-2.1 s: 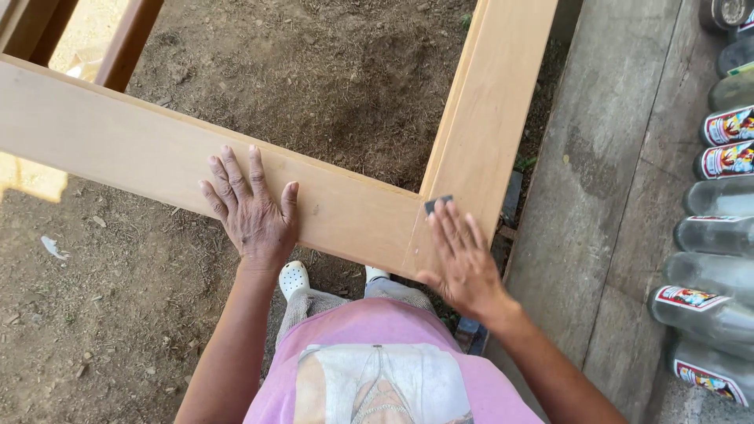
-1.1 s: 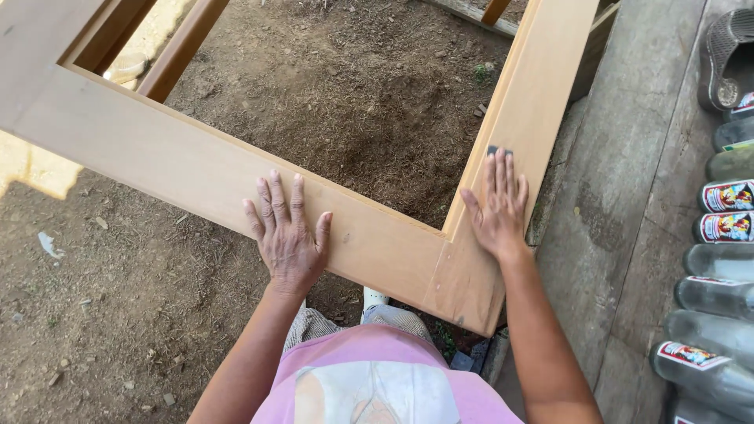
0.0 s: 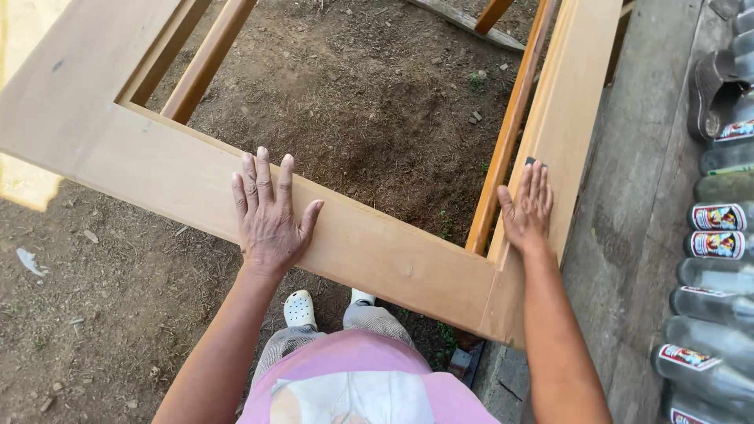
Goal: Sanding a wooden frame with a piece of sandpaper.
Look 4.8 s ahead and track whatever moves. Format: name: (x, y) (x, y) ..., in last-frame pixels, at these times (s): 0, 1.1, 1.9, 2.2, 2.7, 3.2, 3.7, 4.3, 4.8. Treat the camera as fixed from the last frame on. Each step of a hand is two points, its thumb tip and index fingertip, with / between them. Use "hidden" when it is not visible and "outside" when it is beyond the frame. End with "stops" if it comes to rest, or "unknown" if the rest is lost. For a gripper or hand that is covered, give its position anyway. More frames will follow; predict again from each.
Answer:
dark gray sandpaper piece: (533, 166) (559, 161) (590, 261) (585, 267) (576, 277) (565, 215) (562, 269) (585, 119) (563, 156)
left hand: (320, 200)/(286, 156) (319, 185)/(285, 140) (347, 161)/(325, 119) (342, 164)/(319, 125) (336, 177)/(314, 136) (300, 198)/(271, 163) (297, 193)/(270, 160) (294, 200)/(266, 164) (298, 201)/(273, 165)
right hand: (502, 188)/(531, 164) (529, 187)/(556, 161) (545, 283)/(580, 262) (537, 273)/(570, 258) (529, 293)/(569, 273) (519, 232)/(558, 208) (522, 301)/(554, 269) (543, 131)/(578, 113) (517, 182)/(556, 154)

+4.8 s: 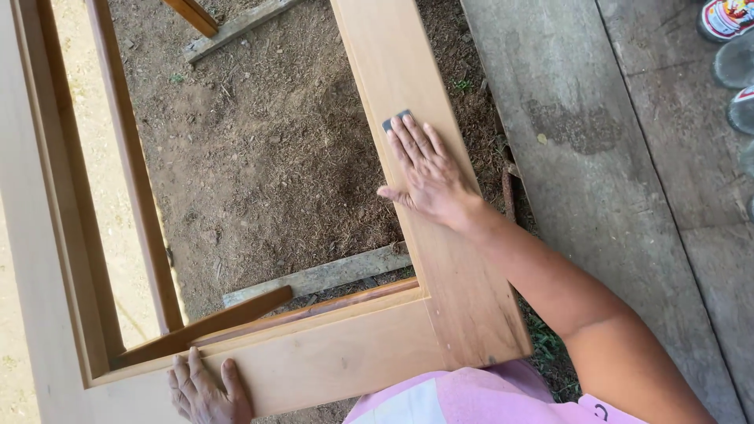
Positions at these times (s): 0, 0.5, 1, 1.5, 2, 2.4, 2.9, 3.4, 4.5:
dark gray sandpaper piece: (399, 126) (407, 109) (436, 90) (460, 159) (465, 300) (420, 336) (515, 313) (341, 332) (490, 306)
left hand: (231, 359)/(192, 350) (234, 367)/(196, 356) (232, 361)/(195, 350) (229, 349)/(193, 338) (233, 354)/(194, 336) (244, 367)/(208, 342) (249, 374)/(217, 346) (251, 373)/(220, 344) (259, 375)/(228, 336)
right hand: (378, 192)/(394, 127) (381, 165)/(400, 106) (409, 139)/(431, 85) (439, 214)/(458, 160) (452, 349)/(461, 292) (403, 390)/(422, 334) (482, 345)/(519, 298) (333, 391)/(351, 324) (463, 350)/(494, 301)

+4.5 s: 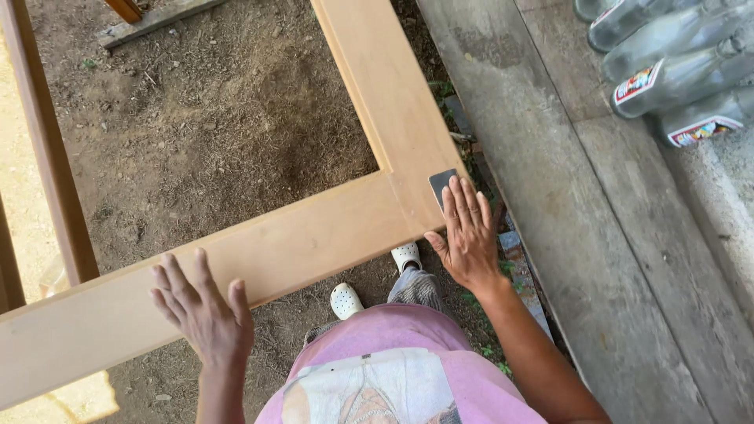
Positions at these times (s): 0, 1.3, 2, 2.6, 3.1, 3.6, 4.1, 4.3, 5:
dark gray sandpaper piece: (447, 188) (413, 58) (432, 72) (459, 145) (466, 172) (467, 180) (476, 183) (487, 182) (375, 96)
left hand: (232, 280)/(194, 250) (320, 209)/(284, 185) (322, 185)/(283, 161) (319, 186)/(280, 161) (324, 196)/(283, 170) (326, 201)/(282, 175) (325, 204)/(281, 177) (326, 205)/(281, 179) (332, 213)/(283, 190)
right hand: (428, 233)/(449, 186) (427, 81)/(415, 52) (447, 94)/(435, 71) (476, 153)/(445, 137) (494, 173)/(460, 156) (491, 179)/(459, 161) (486, 191)/(473, 168) (503, 191)/(484, 169) (369, 139)/(372, 87)

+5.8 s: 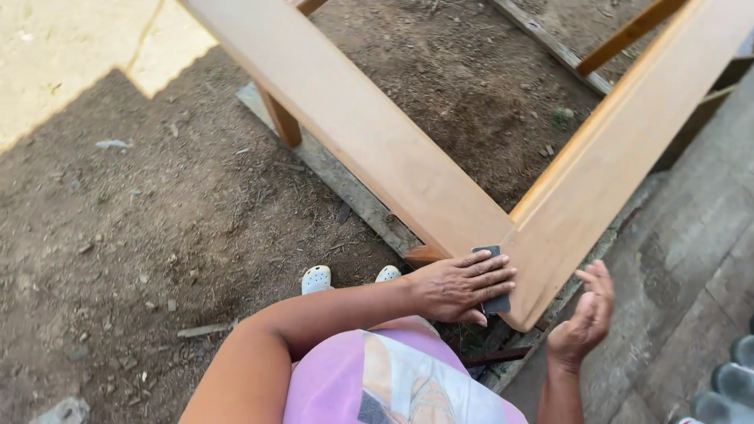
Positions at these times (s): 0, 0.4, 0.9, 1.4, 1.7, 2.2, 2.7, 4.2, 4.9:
dark gray sandpaper piece: (491, 280) (382, 138) (491, 230) (427, 171) (475, 230) (539, 264) (543, 257) (698, 57) (675, 81)
left hand: (485, 323)/(512, 280) (413, 175)/(396, 121) (503, 284)/(504, 218) (460, 218)/(438, 152) (489, 290)/(490, 220) (531, 328)/(557, 260) (513, 323)/(548, 264) (718, 101)/(709, 61) (693, 123)/(682, 82)
right hand: (594, 295)/(582, 273) (569, 267)/(586, 250) (553, 263)/(579, 245) (552, 262)/(578, 242) (556, 259)/(575, 248) (583, 278)/(576, 258) (654, 291)/(694, 295) (651, 290)/(678, 295) (643, 294)/(671, 301)

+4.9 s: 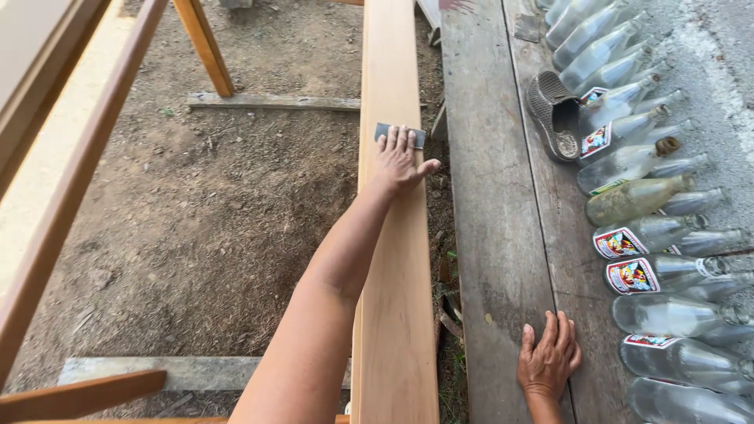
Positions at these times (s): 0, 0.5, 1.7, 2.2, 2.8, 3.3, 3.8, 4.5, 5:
dark gray sandpaper piece: (399, 137) (388, 226) (375, 270) (377, 178) (378, 119) (370, 113) (374, 185) (386, 274) (399, 141)
left hand: (438, 163)/(408, 129) (422, 273)/(396, 219) (414, 324)/(384, 261) (420, 208)/(386, 167) (423, 137)/(388, 109) (414, 130)/(380, 101) (407, 228)/(384, 177) (406, 332)/(396, 266) (440, 168)/(407, 129)

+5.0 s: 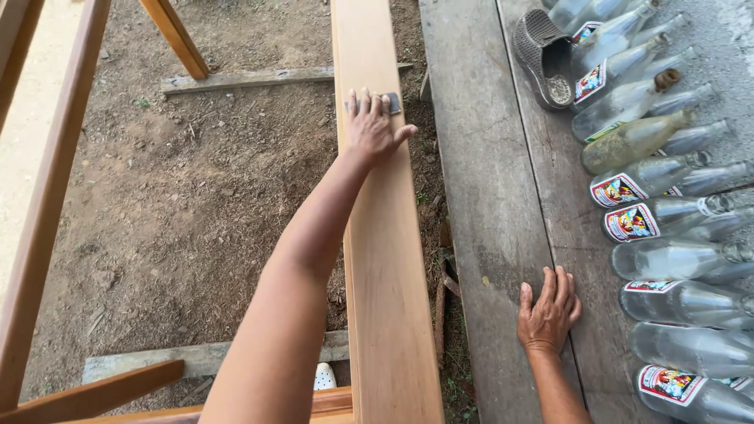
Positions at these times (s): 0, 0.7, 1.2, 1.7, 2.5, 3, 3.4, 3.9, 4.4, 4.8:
dark gray sandpaper piece: (373, 105) (386, 167) (405, 274) outside outside (361, 412) outside outside outside outside
left hand: (419, 128)/(381, 91) (434, 207)/(397, 157) (450, 338)/(416, 261) outside/(430, 412) outside outside/(369, 398) outside outside outside outside
right hand: (525, 285)/(550, 268) (521, 275)/(547, 261) (524, 263)/(549, 249) (521, 259)/(542, 243) (512, 249)/(529, 234) (384, 226)/(403, 193) (388, 226)/(404, 186) (400, 220)/(414, 192) (414, 211)/(422, 185) (418, 208)/(426, 184)

